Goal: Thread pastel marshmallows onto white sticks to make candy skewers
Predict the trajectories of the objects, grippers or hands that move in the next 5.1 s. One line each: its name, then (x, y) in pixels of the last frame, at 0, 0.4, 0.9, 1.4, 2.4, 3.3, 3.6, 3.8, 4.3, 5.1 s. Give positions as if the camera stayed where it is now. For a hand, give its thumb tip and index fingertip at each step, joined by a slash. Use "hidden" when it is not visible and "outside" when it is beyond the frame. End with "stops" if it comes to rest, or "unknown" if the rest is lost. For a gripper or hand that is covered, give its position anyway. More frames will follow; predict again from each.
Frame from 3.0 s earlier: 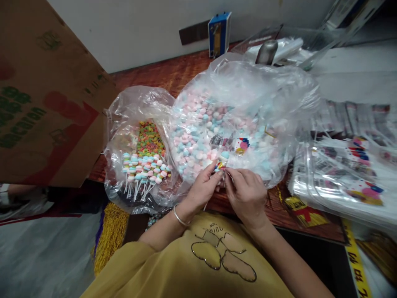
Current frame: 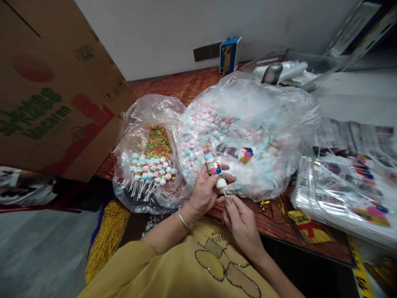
marshmallow skewer in printed wrapper: (213, 166) (213, 167) (216, 171) (214, 168) (218, 167) (225, 162) (217, 168) (218, 171) (223, 164) (220, 167)
left hand: (221, 173)/(222, 167) (207, 160)/(216, 151) (218, 154)/(220, 156) (219, 158)/(224, 161) (215, 153)/(220, 155) (225, 164)/(223, 160) (220, 154)/(218, 158) (213, 152)/(220, 160) (227, 165)/(226, 162) (216, 154)/(218, 148)
right hand: (225, 200)/(216, 203) (225, 200)/(218, 205) (227, 194)/(228, 187) (223, 187)/(223, 187) (229, 189)/(228, 181) (234, 183)/(227, 188) (230, 191)/(230, 187) (232, 190)/(228, 194) (234, 184)/(230, 187) (231, 189)/(226, 192)

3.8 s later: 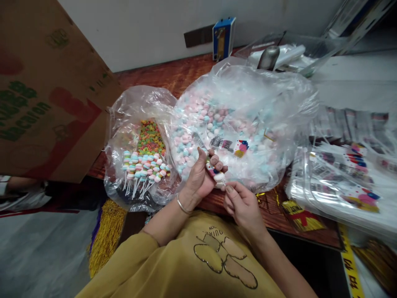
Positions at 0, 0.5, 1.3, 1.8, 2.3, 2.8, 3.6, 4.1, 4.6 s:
marshmallow skewer in printed wrapper: (212, 167) (217, 159) (213, 162) (211, 164) (217, 163) (227, 156) (229, 164) (224, 159) (229, 156)
left hand: (206, 147)/(213, 155) (221, 161)/(219, 158) (208, 150)/(212, 143) (213, 143)/(218, 146) (217, 149)/(224, 151) (239, 169)/(233, 160) (231, 181)/(231, 163) (228, 172)/(228, 164) (230, 171)/(230, 157)
right hand: (226, 185)/(222, 190) (229, 180)/(225, 182) (226, 185)/(221, 187) (220, 191)/(214, 195) (231, 183)/(224, 192) (240, 179)/(233, 187) (232, 182)/(230, 179) (228, 177)/(227, 180) (233, 175)/(231, 169)

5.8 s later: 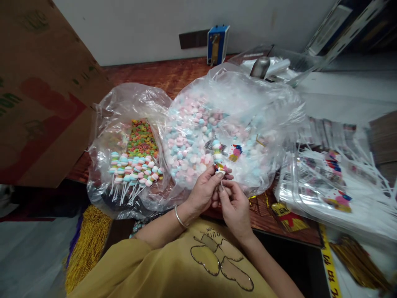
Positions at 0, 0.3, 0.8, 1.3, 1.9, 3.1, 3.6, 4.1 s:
marshmallow skewer in printed wrapper: (218, 158) (218, 157) (229, 160) (216, 156) (208, 167) (226, 154) (223, 156) (216, 156)
left hand: (223, 173)/(227, 171) (225, 174)/(223, 171) (227, 177)/(227, 164) (219, 166)/(214, 158) (211, 148)/(210, 147) (219, 175)/(223, 170) (226, 183)/(227, 182) (228, 174)/(234, 179)
right hand: (219, 188)/(218, 185) (222, 186)/(219, 187) (228, 179)/(227, 176) (219, 184)/(220, 181) (224, 194)/(221, 187) (227, 190)/(224, 185) (236, 184)/(233, 182) (227, 189)/(221, 186)

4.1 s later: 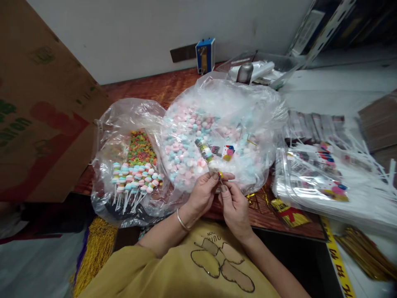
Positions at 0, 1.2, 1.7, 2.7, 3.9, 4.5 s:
marshmallow skewer in printed wrapper: (208, 157) (210, 162) (214, 157) (204, 179) (244, 185) (236, 173)
gold twist tie: hidden hidden hidden (260, 207) (227, 194) (228, 187)
left hand: (220, 173)/(227, 177) (223, 177)/(222, 170) (222, 179)/(225, 173) (206, 193)/(204, 198) (222, 193)/(228, 193) (231, 188)/(226, 188)
right hand: (223, 187)/(217, 186) (225, 183)/(227, 176) (224, 179)/(223, 184) (266, 215)/(264, 211) (231, 199)/(230, 198) (232, 190)/(228, 190)

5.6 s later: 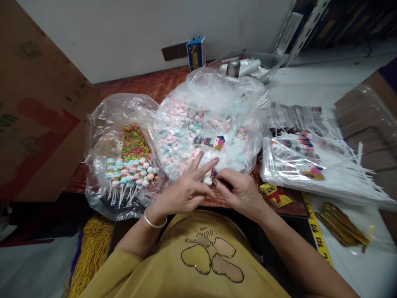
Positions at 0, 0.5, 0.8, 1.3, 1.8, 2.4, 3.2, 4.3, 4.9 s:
marshmallow skewer in printed wrapper: (210, 176) (184, 215) (95, 257) hidden hidden hidden hidden hidden hidden
clear printed candy wrapper: (210, 142) (210, 142) (210, 142) (210, 142) (209, 140) (205, 147) (196, 166) (194, 166) (190, 164)
gold twist tie: (212, 184) (181, 186) (97, 234) hidden hidden hidden hidden hidden hidden
left hand: (206, 192)/(214, 197) (179, 183)/(180, 166) (100, 219)/(81, 201) (149, 187)/(152, 182) (195, 170)/(201, 167) (205, 151)/(206, 145) (195, 159)/(194, 165) (191, 161)/(193, 166) (187, 158)/(192, 164)
right hand: (215, 184)/(212, 190) (181, 188)/(182, 191) (116, 231)/(113, 232) (182, 168)/(184, 168) (221, 136)/(219, 136) (217, 150)/(217, 152) (206, 165)/(212, 177) (201, 170)/(201, 172) (188, 177)/(189, 166)

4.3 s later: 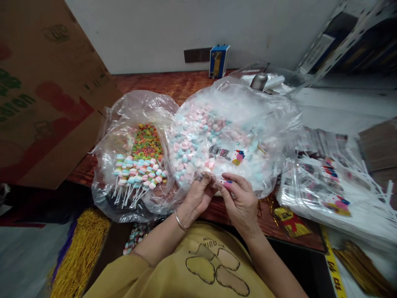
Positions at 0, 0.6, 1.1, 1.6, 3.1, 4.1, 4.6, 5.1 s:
clear printed candy wrapper: (212, 180) (209, 177) (203, 177) (69, 249) (167, 176) (177, 170) (184, 170) (190, 174)
pastel marshmallow skewer: hidden hidden hidden (146, 186) (189, 187) (198, 186) (199, 183) (200, 183)
left hand: (212, 175)/(209, 178) (206, 170)/(208, 175) (194, 167)/(199, 176) (28, 249)/(63, 244) (163, 170)/(162, 172) (184, 164)/(186, 167) (191, 165)/(191, 168) (195, 167)/(198, 172)
right hand: (221, 185)/(219, 188) (208, 193)/(211, 181) (212, 195)/(210, 182) (135, 201)/(137, 208) (215, 204)/(210, 199) (215, 208)/(213, 206) (216, 204)/(213, 211) (217, 198)/(214, 210)

